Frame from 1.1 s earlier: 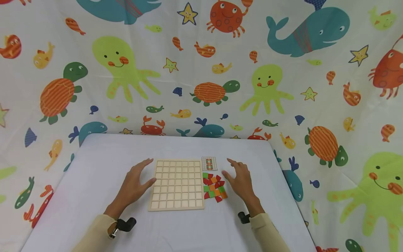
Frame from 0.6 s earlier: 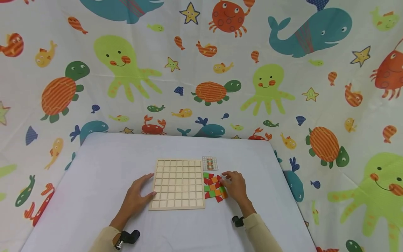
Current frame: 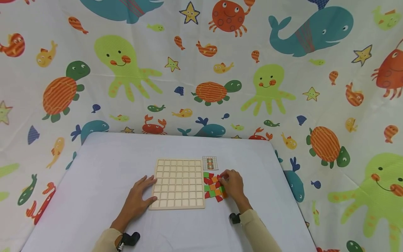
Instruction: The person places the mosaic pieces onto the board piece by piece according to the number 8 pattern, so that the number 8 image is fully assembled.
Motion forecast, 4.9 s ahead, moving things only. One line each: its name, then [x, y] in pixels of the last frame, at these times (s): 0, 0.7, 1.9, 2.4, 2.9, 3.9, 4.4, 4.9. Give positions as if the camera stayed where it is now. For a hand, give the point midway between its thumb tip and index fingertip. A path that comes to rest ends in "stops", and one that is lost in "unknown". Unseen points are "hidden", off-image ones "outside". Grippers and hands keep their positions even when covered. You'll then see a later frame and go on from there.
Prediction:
red quarter-circle tile: [219, 177] [215, 174] [177, 170] [172, 170] stops
right hand: [216, 178] [210, 175] [173, 168] [170, 168] [171, 168] [169, 167] [172, 170] [194, 173]

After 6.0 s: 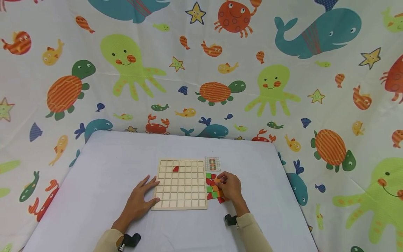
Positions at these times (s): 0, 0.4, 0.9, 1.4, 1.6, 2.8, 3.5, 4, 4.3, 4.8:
orange square tile: [217, 181] [217, 181] [209, 175] [194, 170] [190, 169] [182, 169] stops
red quarter-circle tile: [213, 176] [213, 176] [213, 176] [213, 176] [213, 176] [213, 176] [213, 176] [213, 176] [213, 176] [200, 169]
right hand: [213, 181] [215, 180] [205, 175] [191, 170] [187, 170] [179, 170] [204, 174] [210, 177] [211, 177] [197, 171]

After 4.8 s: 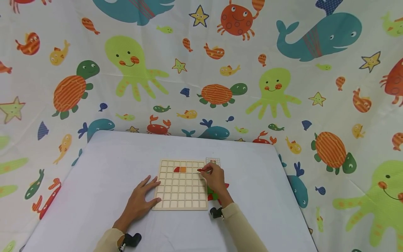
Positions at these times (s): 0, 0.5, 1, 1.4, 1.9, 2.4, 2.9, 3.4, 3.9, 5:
red quarter-circle tile: [201, 170] [190, 169] stops
green square tile: [209, 176] [209, 176] [209, 176] [209, 176] [209, 176] [209, 176] [209, 176] [209, 175] [209, 174] [178, 174]
right hand: [198, 172] [187, 171] [186, 171] [185, 170] [186, 171] [202, 172] [207, 174] [206, 176] [206, 174] [176, 174]

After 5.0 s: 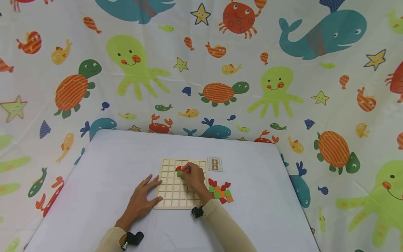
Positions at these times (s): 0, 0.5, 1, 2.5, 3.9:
right hand: [177, 173] [175, 174] [182, 175] [223, 189] [220, 184]

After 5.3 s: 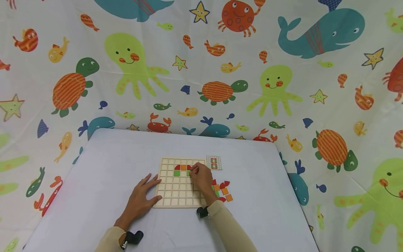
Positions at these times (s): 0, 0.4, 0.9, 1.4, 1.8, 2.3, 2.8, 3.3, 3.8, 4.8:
red quarter-circle tile: [210, 180] [210, 180] [210, 180] [210, 180] [210, 180] [203, 176] [183, 178] [177, 179] stops
right hand: [186, 173] [188, 175] [209, 176] [207, 182] [207, 181] [200, 177] [179, 179] [174, 179] [176, 180] [214, 181]

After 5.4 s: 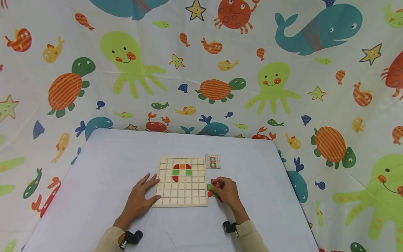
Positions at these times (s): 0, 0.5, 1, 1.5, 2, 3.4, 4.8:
orange square tile: hidden hidden [224, 191] [224, 191] [215, 189] [182, 179] [182, 179]
right hand: [208, 187] [213, 184] [221, 187] [222, 191] [210, 185] [179, 178] [225, 181]

